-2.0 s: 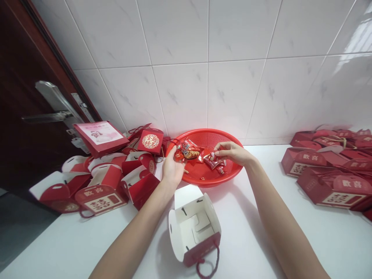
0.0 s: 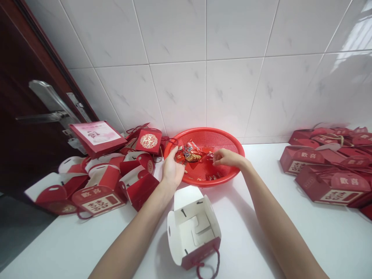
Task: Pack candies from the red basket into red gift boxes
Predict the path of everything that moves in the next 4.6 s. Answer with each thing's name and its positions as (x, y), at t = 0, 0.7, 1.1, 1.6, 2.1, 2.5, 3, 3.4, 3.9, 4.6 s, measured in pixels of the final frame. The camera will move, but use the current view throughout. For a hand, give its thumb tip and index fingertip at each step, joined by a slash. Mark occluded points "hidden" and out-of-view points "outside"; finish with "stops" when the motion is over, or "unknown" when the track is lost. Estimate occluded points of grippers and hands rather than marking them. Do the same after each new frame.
small red wrapped candies: (180, 157) (180, 156) (182, 157) (182, 157) (184, 158) (183, 158) (180, 149) (161, 141) (159, 151) (166, 178)
red and yellow snack packet with candies: (192, 153) (193, 153) (193, 153) (194, 153) (196, 154) (196, 154) (198, 151) (195, 167) (189, 220) (186, 246)
left hand: (177, 147)/(180, 144) (178, 147)/(180, 143) (181, 147)/(183, 145) (183, 146)/(183, 145) (186, 145)/(187, 148) (184, 146)/(187, 146) (185, 140)/(184, 141) (164, 130)/(164, 134) (167, 149)/(166, 150) (178, 189)/(171, 179)
right hand: (214, 166)/(217, 163) (211, 152)/(212, 151) (211, 149)/(212, 150) (211, 151)/(212, 151) (203, 153)/(207, 151) (201, 155)/(206, 147) (202, 150)/(205, 144) (206, 162)/(207, 155) (203, 208)/(201, 205) (192, 202)/(188, 202)

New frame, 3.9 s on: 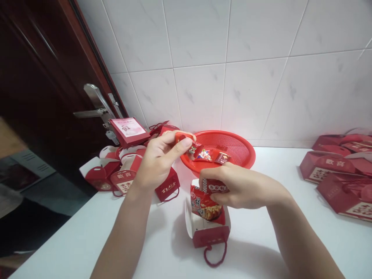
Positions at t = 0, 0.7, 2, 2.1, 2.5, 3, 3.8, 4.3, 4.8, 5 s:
red gift box with cord handles and gold emblem: (208, 219) (208, 219) (208, 219) (208, 219) (208, 219) (208, 219) (212, 226) (211, 222) stops
small red wrapped candies: (186, 142) (192, 163) (191, 169) (197, 167) (203, 156) (205, 187) (208, 224) (204, 220) (201, 217) (201, 217)
red and yellow snack packet with candies: (207, 201) (204, 221) stops
left hand: (193, 141)/(191, 142) (201, 173)/(196, 165) (206, 172)/(203, 183) (211, 169)/(208, 180) (209, 155)/(216, 150) (201, 193)/(196, 198) (197, 192)/(205, 204) (200, 191)/(207, 201) (195, 191)/(203, 200) (195, 194)/(203, 198)
right hand: (217, 196)/(216, 193) (209, 189)/(205, 189) (210, 198)/(206, 186) (205, 188)/(207, 178) (205, 166)/(208, 159) (207, 197)/(212, 192) (222, 210)/(211, 213) (219, 234)/(226, 240) (216, 217)/(206, 223) (221, 227)/(210, 215)

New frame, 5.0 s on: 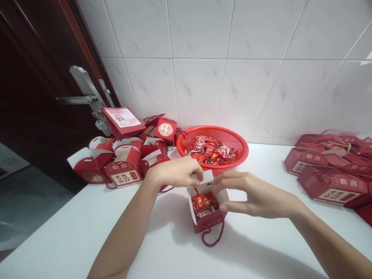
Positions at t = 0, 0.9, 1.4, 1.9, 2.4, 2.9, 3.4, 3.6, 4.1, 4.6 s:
red gift box with cord handles and gold emblem: (208, 207) (210, 208) (210, 207) (209, 208) (211, 210) (232, 204) (232, 204) (233, 204) (230, 201) (231, 201)
left hand: (195, 183)/(202, 187) (204, 193)/(210, 188) (196, 220)/(206, 199) (203, 203)/(197, 188) (209, 207)/(203, 192) (233, 198)/(224, 191) (229, 195)/(229, 187) (228, 195)/(229, 187) (226, 192)/(226, 185) (225, 192)/(224, 184)
right hand: (221, 209)/(210, 200) (220, 196)/(220, 174) (221, 197)/(219, 187) (219, 207)/(215, 193) (223, 202)/(215, 194) (235, 186)/(229, 184) (236, 186)/(229, 184) (237, 185)/(230, 182) (245, 176)/(242, 186) (245, 188)/(254, 199)

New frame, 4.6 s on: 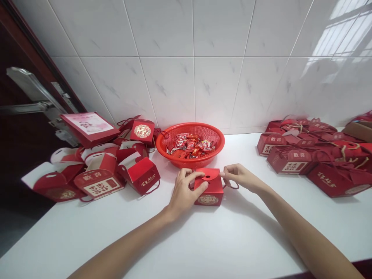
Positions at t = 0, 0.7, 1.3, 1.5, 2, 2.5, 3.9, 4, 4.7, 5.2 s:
left hand: (205, 182)/(205, 175) (204, 181)/(204, 176) (200, 182)/(202, 175) (200, 183)/(202, 175) (200, 182)/(202, 175) (199, 182)/(202, 174) (199, 181)/(201, 173) (197, 179)/(198, 171) (199, 175)/(198, 169) (205, 182)/(202, 175)
right hand: (219, 174)/(229, 183) (214, 181)/(211, 180) (214, 181)/(211, 181) (213, 180)/(210, 181) (213, 181)/(209, 182) (213, 181)/(210, 181) (214, 181)/(210, 181) (214, 181)/(210, 180) (218, 177)/(215, 176) (219, 175)/(217, 174)

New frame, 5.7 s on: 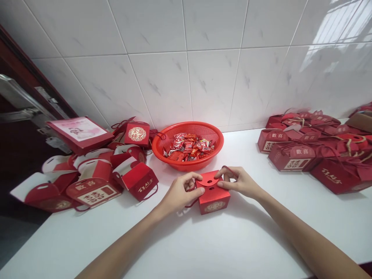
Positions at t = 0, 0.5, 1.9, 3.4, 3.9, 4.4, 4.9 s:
red gift box with cord handles and gold emblem: (213, 193) (213, 194) (211, 184) (214, 190) (216, 192) (266, 175) (329, 182)
left hand: (205, 189)/(202, 182) (204, 190)/(203, 181) (206, 154)/(209, 143) (217, 193)/(216, 182) (218, 195)/(220, 173) (206, 177)/(208, 165) (185, 205)/(190, 196)
right hand: (216, 183)/(215, 179) (216, 184)/(215, 180) (205, 168)/(205, 161) (217, 177)/(207, 168) (216, 166)/(207, 160) (282, 147)/(281, 144) (340, 155)/(343, 153)

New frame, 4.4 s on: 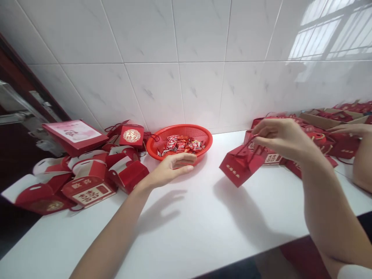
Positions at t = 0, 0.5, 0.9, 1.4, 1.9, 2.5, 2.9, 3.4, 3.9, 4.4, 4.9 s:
red gift box with cord handles and gold emblem: (242, 163) (293, 169) (285, 169) stops
red gift box with cord handles and gold lettering: (129, 174) (129, 174) (129, 174) (133, 179) (168, 195) (197, 191) (193, 184) (190, 195) (188, 188) stops
left hand: (196, 168)/(198, 159) (178, 193)/(183, 187) (157, 184)/(160, 180) (125, 164)/(126, 162) (159, 194)/(172, 174) (195, 206)/(204, 168) (182, 200)/(189, 163) (171, 209)/(187, 170) (172, 178)/(179, 167) (183, 157)/(179, 142) (185, 149)/(182, 150)
right hand: (254, 141)/(253, 139) (301, 148)/(303, 146) (275, 145)/(276, 140) (190, 219)/(186, 224) (192, 199)/(189, 188) (197, 187)/(204, 165) (210, 170)/(210, 174) (204, 177)/(202, 178) (211, 165)/(205, 172) (203, 175)/(203, 178) (202, 179)/(203, 180)

